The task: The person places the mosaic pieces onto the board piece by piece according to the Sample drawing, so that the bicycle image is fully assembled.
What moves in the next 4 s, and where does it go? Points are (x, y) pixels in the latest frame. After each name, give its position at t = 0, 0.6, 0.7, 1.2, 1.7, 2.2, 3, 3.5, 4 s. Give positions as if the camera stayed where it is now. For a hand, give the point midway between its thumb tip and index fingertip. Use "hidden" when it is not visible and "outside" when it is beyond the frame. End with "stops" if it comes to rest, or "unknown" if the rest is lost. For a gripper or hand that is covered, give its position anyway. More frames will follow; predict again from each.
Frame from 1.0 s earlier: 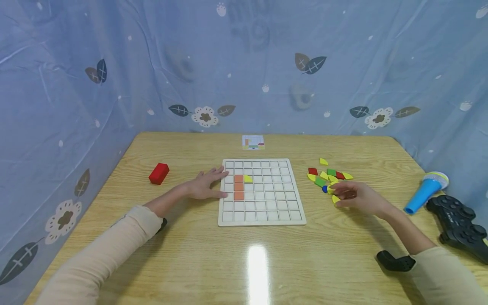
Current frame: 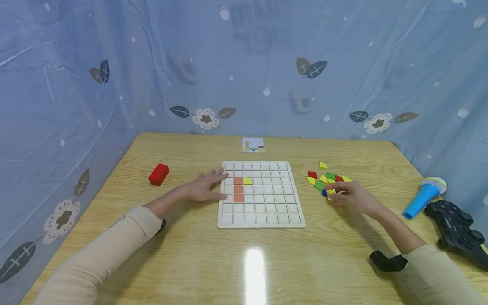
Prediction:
yellow quarter-circle mosaic piece: (331, 193) (303, 192) (301, 192) (278, 198) (261, 207) (246, 214) (230, 216) (227, 219) (226, 217)
right hand: (330, 195) (303, 192) (300, 193) (281, 199) (263, 206) (247, 214) (231, 217) (229, 215) (226, 211)

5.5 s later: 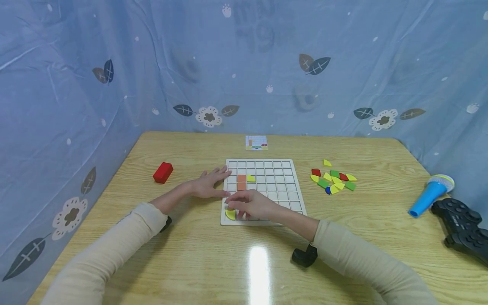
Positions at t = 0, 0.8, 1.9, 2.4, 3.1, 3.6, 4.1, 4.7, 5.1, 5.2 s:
yellow quarter-circle mosaic piece: (334, 189) (334, 189) (334, 189) (334, 189) (334, 189) (330, 193) (329, 192) (321, 188) (295, 188) (289, 188)
right hand: (228, 206) (230, 205) (313, 178) (346, 174) (345, 178) (334, 188) (331, 190) (325, 186) (299, 186) (292, 187)

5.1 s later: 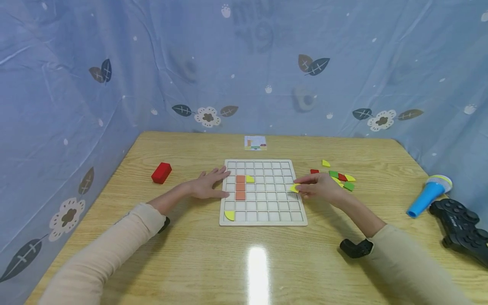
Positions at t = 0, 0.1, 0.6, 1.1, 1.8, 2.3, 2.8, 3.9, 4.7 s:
yellow quarter-circle mosaic piece: (294, 188) (288, 189) (256, 202) (236, 204) (230, 206) stops
right hand: (298, 187) (291, 188) (257, 199) (237, 202) (231, 202) (231, 199) (228, 195) (231, 192) (287, 173)

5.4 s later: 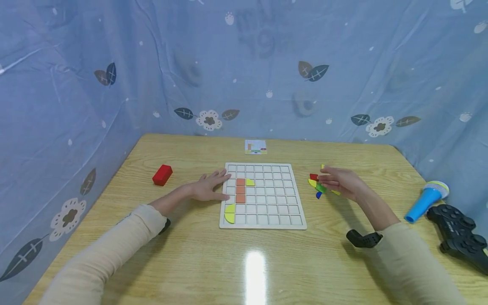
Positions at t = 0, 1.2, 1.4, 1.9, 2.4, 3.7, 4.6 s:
yellow quarter-circle mosaic piece: (313, 183) (304, 184) (303, 184) (301, 184) (301, 182) (265, 201) (240, 218)
right hand: (325, 169) (308, 182) (307, 183) (303, 183) (302, 183) (267, 199) (240, 214)

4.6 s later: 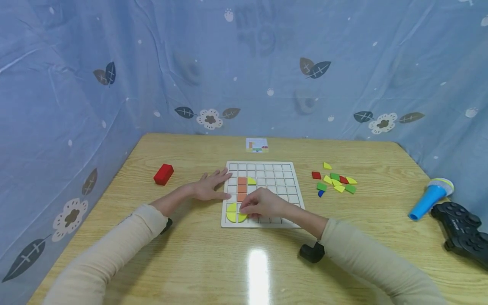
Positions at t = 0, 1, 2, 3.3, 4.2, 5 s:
yellow quarter-circle mosaic piece: (339, 189) (339, 189) hidden (334, 190) (332, 190) (316, 188)
right hand: (242, 214) (258, 207) (324, 179) (337, 186) (332, 190) (318, 185)

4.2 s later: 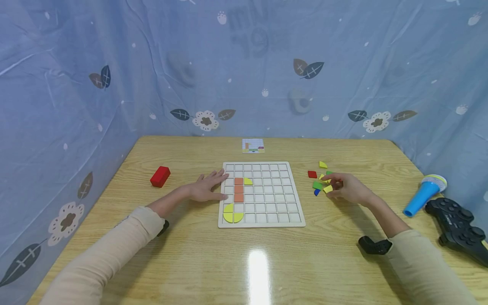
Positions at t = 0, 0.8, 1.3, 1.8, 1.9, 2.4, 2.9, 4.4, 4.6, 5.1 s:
yellow quarter-circle mosaic piece: (328, 189) (312, 187) (283, 193) (257, 200) (253, 202) (241, 205) (238, 208) stops
right hand: (328, 188) (314, 184) (285, 192) (259, 199) (255, 200) (241, 205) (238, 205) (288, 191) (301, 186) (332, 171)

